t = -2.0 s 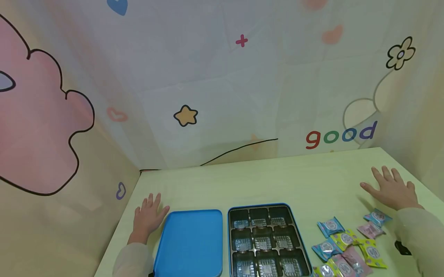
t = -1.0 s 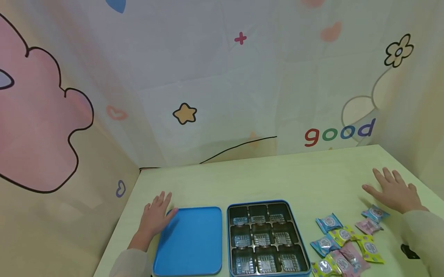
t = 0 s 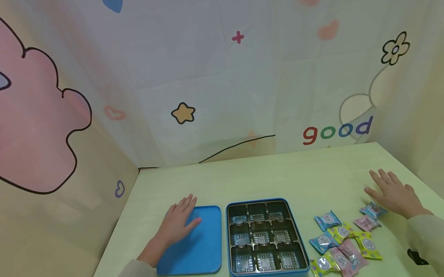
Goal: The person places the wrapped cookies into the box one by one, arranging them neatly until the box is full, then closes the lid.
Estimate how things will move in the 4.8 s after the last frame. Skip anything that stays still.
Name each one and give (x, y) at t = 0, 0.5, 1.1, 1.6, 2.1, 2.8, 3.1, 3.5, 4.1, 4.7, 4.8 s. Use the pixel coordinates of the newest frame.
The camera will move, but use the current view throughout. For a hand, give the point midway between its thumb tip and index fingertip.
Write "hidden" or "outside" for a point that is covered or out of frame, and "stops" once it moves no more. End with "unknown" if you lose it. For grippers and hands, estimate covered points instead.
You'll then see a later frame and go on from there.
blue wrapped cookie: (373, 211) (373, 211) (373, 211) (373, 211) (374, 212) (374, 210) (373, 209) (373, 205) (364, 202) (351, 198) (348, 197)
left hand: (203, 203) (210, 209) (216, 214) (220, 217) (227, 219) (230, 219) stops

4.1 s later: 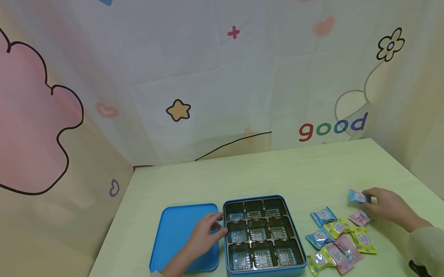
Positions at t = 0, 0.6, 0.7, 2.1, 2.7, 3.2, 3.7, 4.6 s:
blue wrapped cookie: (359, 198) (347, 194) (344, 193) (314, 193) (302, 194) (294, 195) (284, 199) (269, 203)
right hand: (354, 196) (342, 193) (340, 192) (313, 191) (300, 192) (293, 194) (284, 197) (269, 200)

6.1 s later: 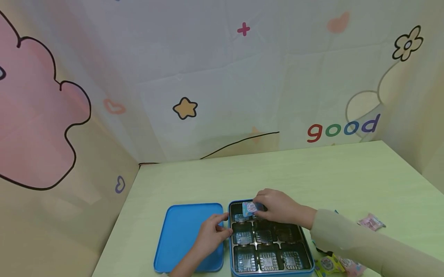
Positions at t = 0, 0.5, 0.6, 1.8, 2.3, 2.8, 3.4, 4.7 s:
blue wrapped cookie: (252, 209) (246, 210) (245, 211) (242, 215) stops
right hand: (254, 204) (249, 206) (249, 206) (247, 208) (252, 207) (262, 201) (276, 198) (302, 200)

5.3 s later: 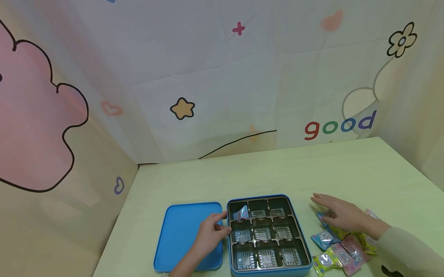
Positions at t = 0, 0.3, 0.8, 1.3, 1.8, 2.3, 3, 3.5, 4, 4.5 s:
blue wrapped cookie: (325, 218) (325, 218) (327, 217) (327, 214) (325, 211) (324, 210) (322, 205) (318, 202) (312, 199) (307, 197)
right hand: (310, 204) (314, 206) (319, 208) (319, 208) (320, 208) (319, 207) (318, 202) (314, 200) (309, 197) (304, 196)

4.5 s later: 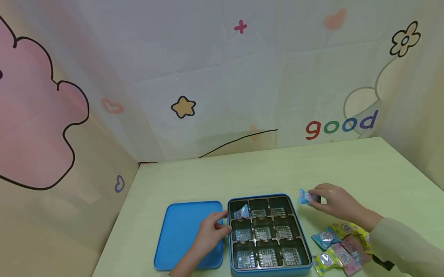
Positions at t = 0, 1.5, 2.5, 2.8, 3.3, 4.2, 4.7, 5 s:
blue wrapped cookie: (309, 198) (291, 194) (277, 197) (274, 200) (267, 203) (263, 206) (260, 207) (259, 209)
right hand: (305, 195) (288, 193) (276, 195) (272, 196) (266, 199) (261, 202) (259, 204) (257, 204)

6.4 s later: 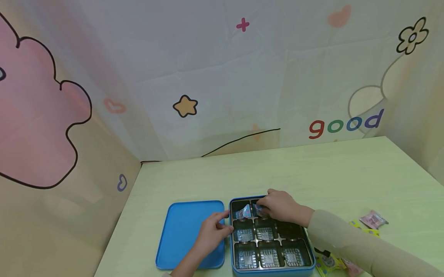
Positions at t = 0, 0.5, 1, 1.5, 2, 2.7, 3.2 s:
right hand: (259, 205) (261, 203) (262, 200) (277, 196) (286, 197) (297, 201) (301, 210)

